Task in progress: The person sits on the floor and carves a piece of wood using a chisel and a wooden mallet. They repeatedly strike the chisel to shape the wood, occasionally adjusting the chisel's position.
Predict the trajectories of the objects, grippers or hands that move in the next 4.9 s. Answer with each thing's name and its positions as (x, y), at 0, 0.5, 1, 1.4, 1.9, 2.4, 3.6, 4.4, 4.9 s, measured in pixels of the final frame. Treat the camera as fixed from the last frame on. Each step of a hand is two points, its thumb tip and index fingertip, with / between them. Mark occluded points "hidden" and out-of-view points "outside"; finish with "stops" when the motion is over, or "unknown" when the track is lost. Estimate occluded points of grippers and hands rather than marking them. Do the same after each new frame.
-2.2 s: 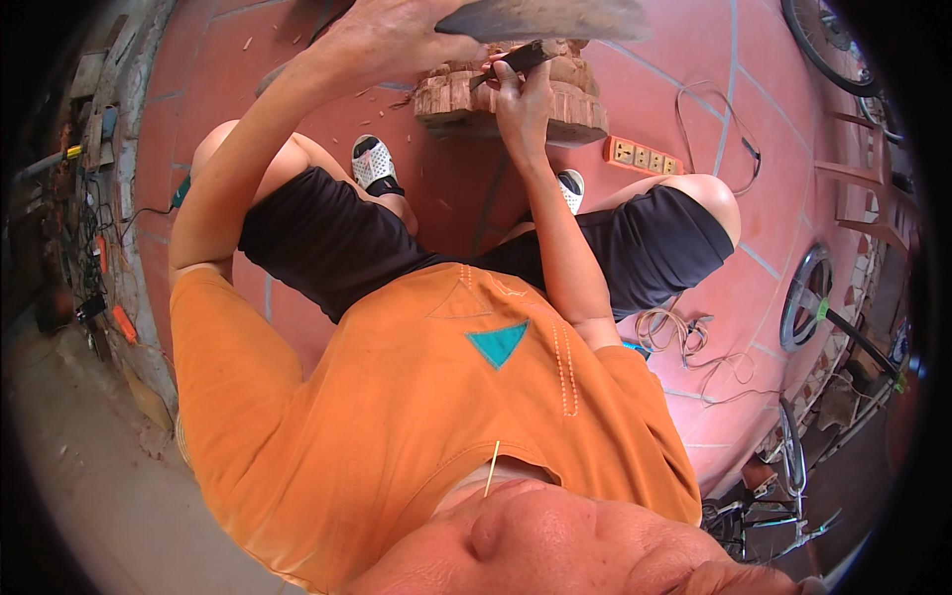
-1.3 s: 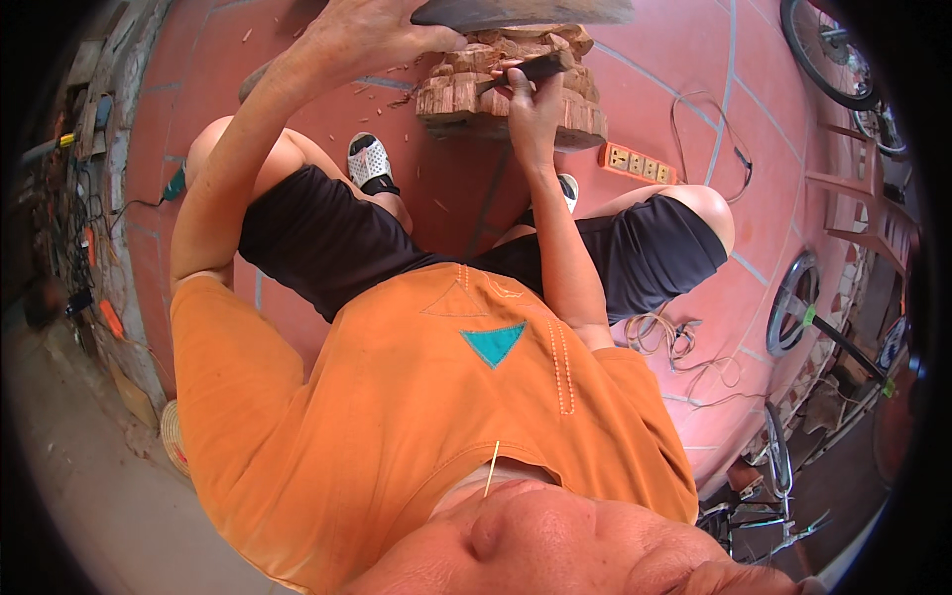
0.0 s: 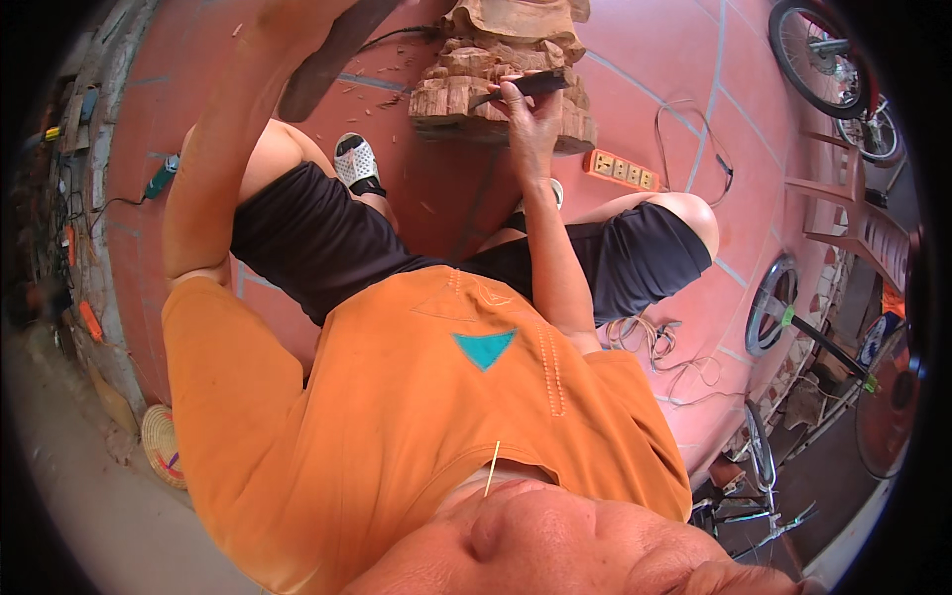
long wooden mallet: (350, 33) (357, 10) outside outside (421, 8) (443, 11) (429, 30) (508, 29) (497, 71)
dark-handled chisel: (522, 86) (528, 64) (557, 79) (530, 102) (507, 94) (511, 83) (552, 117) (543, 109) (534, 110)
left hand: outside outside outside outside outside outside outside (524, 72)/(560, 10) (511, 101)/(557, 58)
right hand: (505, 83)/(521, 74) (504, 61)/(524, 52) (540, 71)/(559, 64) (515, 96)/(531, 87) (488, 95)/(504, 84) (496, 80)/(510, 72) (539, 111)/(558, 105) (522, 105)/(544, 95) (518, 101)/(537, 91)

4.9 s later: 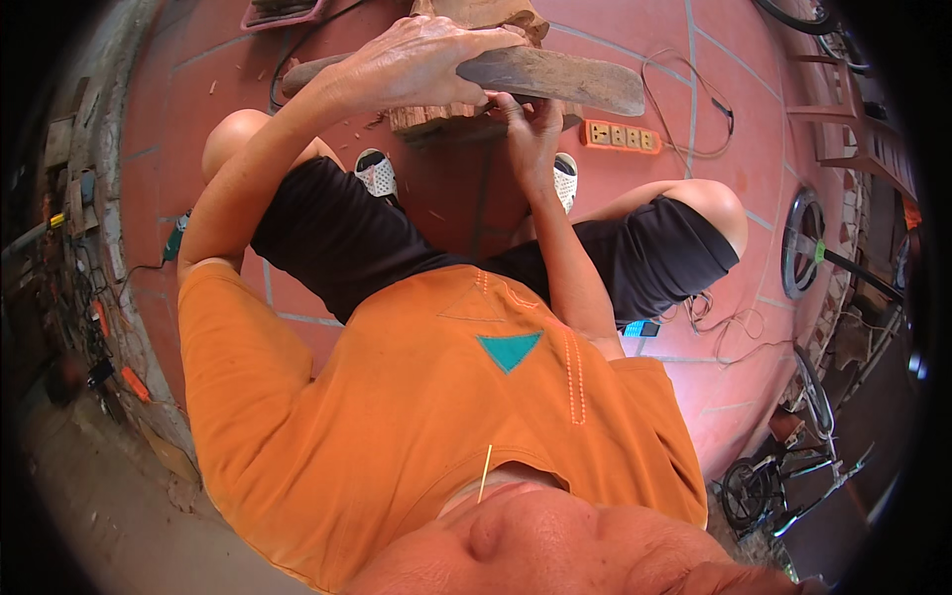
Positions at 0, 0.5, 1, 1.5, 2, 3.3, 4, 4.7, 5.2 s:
long wooden mallet: (464, 70) (469, 36) (340, 103) (372, 145) (378, 138) (398, 76) (424, 56) (437, 32) (448, 39)
dark-handled chisel: (516, 98) (531, 92) (487, 25) (433, 55) (441, 52) (474, 61) (483, 66) (510, 84) (508, 84)
left hand: (485, 96)/(520, 42) (503, 68)/outside (368, 93)/(362, 58) (390, 153)/(382, 135) (397, 145)/(388, 132) (424, 97)/(429, 0) (433, 87)/outside (469, 57)/outside (486, 73)/outside
right hand: (497, 93)/(515, 79) (513, 89)/(531, 75) (464, 44)/(474, 12) (421, 83)/(417, 40) (427, 79)/(426, 37) (454, 77)/(467, 55) (466, 78)/(471, 64) (495, 85)/(504, 69) (485, 87)/(495, 74)

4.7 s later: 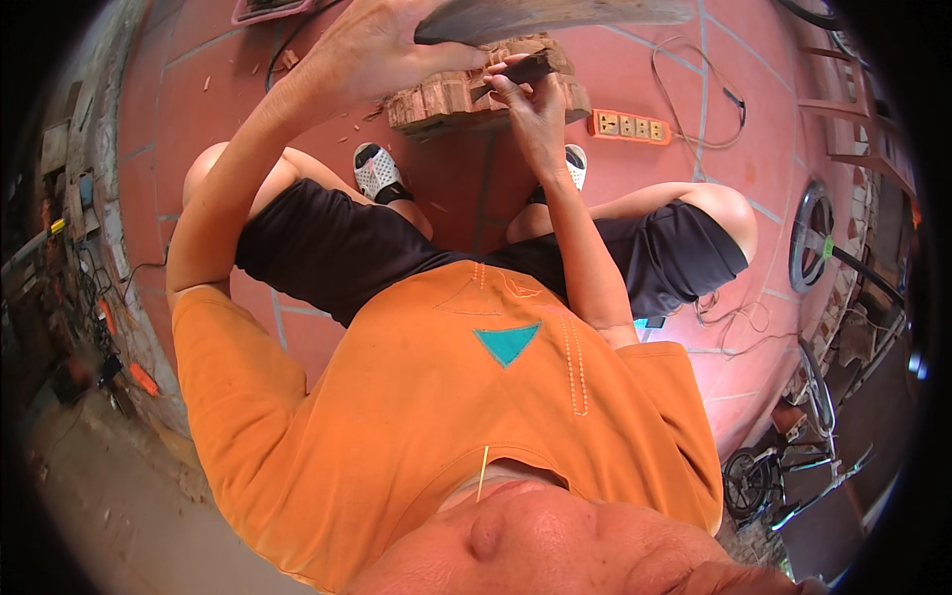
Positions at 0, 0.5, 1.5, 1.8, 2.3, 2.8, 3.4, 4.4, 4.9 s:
long wooden mallet: (431, 30) (443, 37) (444, 40) (424, 44) (424, 36) (438, 59) (422, 40) (438, 76) (366, 42)
dark-handled chisel: (513, 76) (510, 76) (504, 75) (516, 70) (521, 87) (513, 86) (520, 85) (514, 97) (516, 70)
left hand: (467, 57)/outside (485, 75)/outside (479, 78)/outside (440, 67)/(490, 2) (468, 73)/outside (474, 91)/(512, 16) (453, 72)/outside (457, 92)/(519, 32) (425, 52)/outside

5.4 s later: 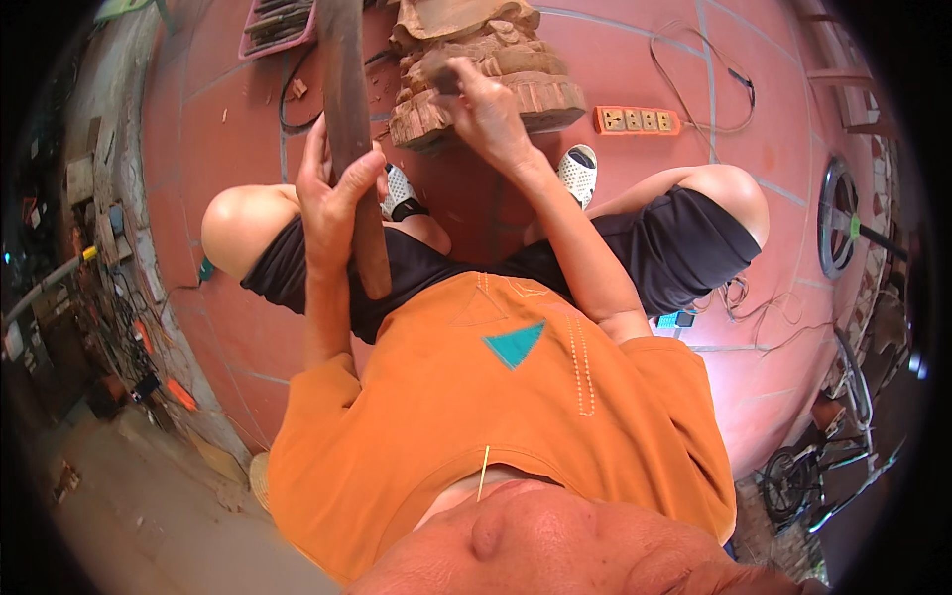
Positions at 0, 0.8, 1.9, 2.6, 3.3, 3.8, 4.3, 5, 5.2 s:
long wooden mallet: (351, 141) (373, 142) (365, 164) (360, 163) (357, 165) (369, 160) stops
dark-handled chisel: (449, 83) (429, 95) (534, 129) (426, 136) (441, 176) (454, 167) (462, 136) (503, 119) (517, 71)
left hand: (380, 153)/(354, 113) (395, 168)/(363, 116) (381, 158)/(366, 136) (374, 151)/(366, 138) (369, 153)/(361, 139) (381, 148)/(377, 139) stops
right hand: (430, 95)/(445, 64) (423, 107)/(424, 79) (506, 138)/(529, 130) (434, 148)/(432, 122) (448, 180)/(452, 162) (460, 176)/(464, 157) (469, 141)/(474, 117) (484, 135)/(497, 113) (485, 82)/(495, 72)

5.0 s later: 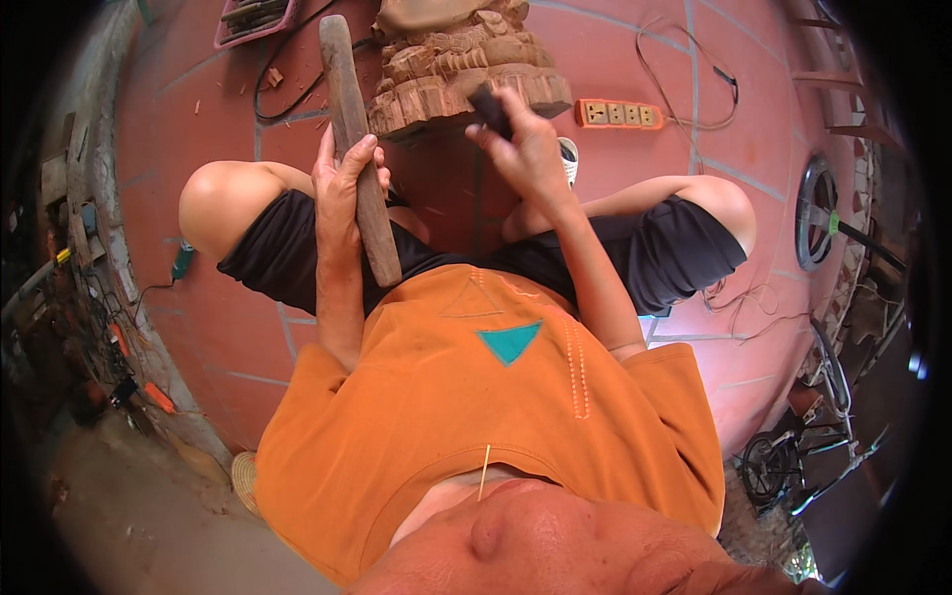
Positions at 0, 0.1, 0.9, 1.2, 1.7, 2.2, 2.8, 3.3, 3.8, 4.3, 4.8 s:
long wooden mallet: (354, 149) (357, 147) (347, 169) (348, 167) (347, 168) (350, 165) (333, 153) (342, 154) (358, 153) (311, 163) (333, 162)
dark-handled chisel: (492, 113) (511, 65) (416, 57) (398, 61) (401, 62) (400, 61) (402, 67) stops
left hand: (370, 136)/(363, 128) (371, 136)/(364, 124) (372, 173)/(342, 141) (374, 172)/(343, 138) (374, 172)/(344, 139) (377, 171)/(346, 137) (369, 164)/(322, 127) (365, 163)/(317, 127) (372, 162)/(331, 125) (342, 170)/(295, 132) (368, 182)/(315, 140)
right hand: (473, 129)/(487, 107) (478, 75)/(488, 65) (407, 77)/(393, 48) (398, 86)/(381, 50) (405, 88)/(382, 51) (405, 86)/(378, 46) (405, 88)/(378, 47) stops

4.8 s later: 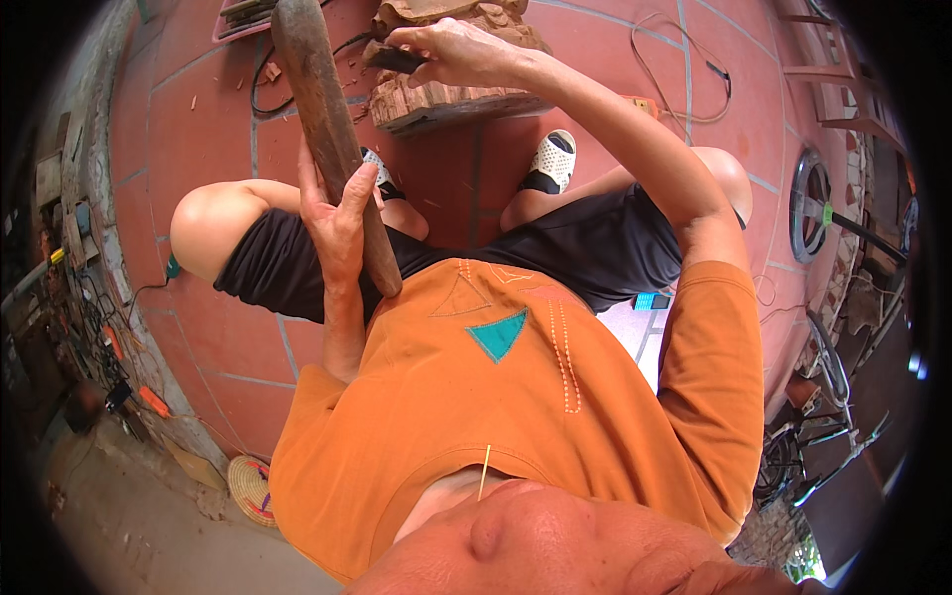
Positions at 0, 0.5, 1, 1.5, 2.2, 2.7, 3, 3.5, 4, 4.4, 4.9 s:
long wooden mallet: (336, 146) (329, 147) (331, 148) (339, 148) (341, 148) (364, 144) (320, 148) (309, 150) (334, 148) (339, 148) (349, 147)
dark-handled chisel: (408, 61) (411, 63) (415, 64) (413, 63) (415, 59) (415, 64) (417, 63) (414, 63) (424, 52) (447, 32) (456, 42)
left hand: (372, 165)/(318, 125) (364, 166)/(310, 125) (365, 164)/(317, 125) (374, 170)/(315, 128) (378, 169)/(322, 125) (386, 158)/(337, 116) (362, 155)/(309, 116) (353, 154)/(312, 123) (364, 154)/(330, 120) (372, 152)/(340, 118) (375, 154)/(344, 119)
right hand: (407, 83)/(380, 41) (410, 87)/(383, 46) (418, 87)/(393, 48) (413, 85)/(389, 47) (414, 83)/(391, 43) (415, 88)/(388, 47) (417, 86)/(393, 46) (416, 89)/(394, 48) (423, 78)/(407, 40) (415, 20)/outside (418, 14)/(405, 4)

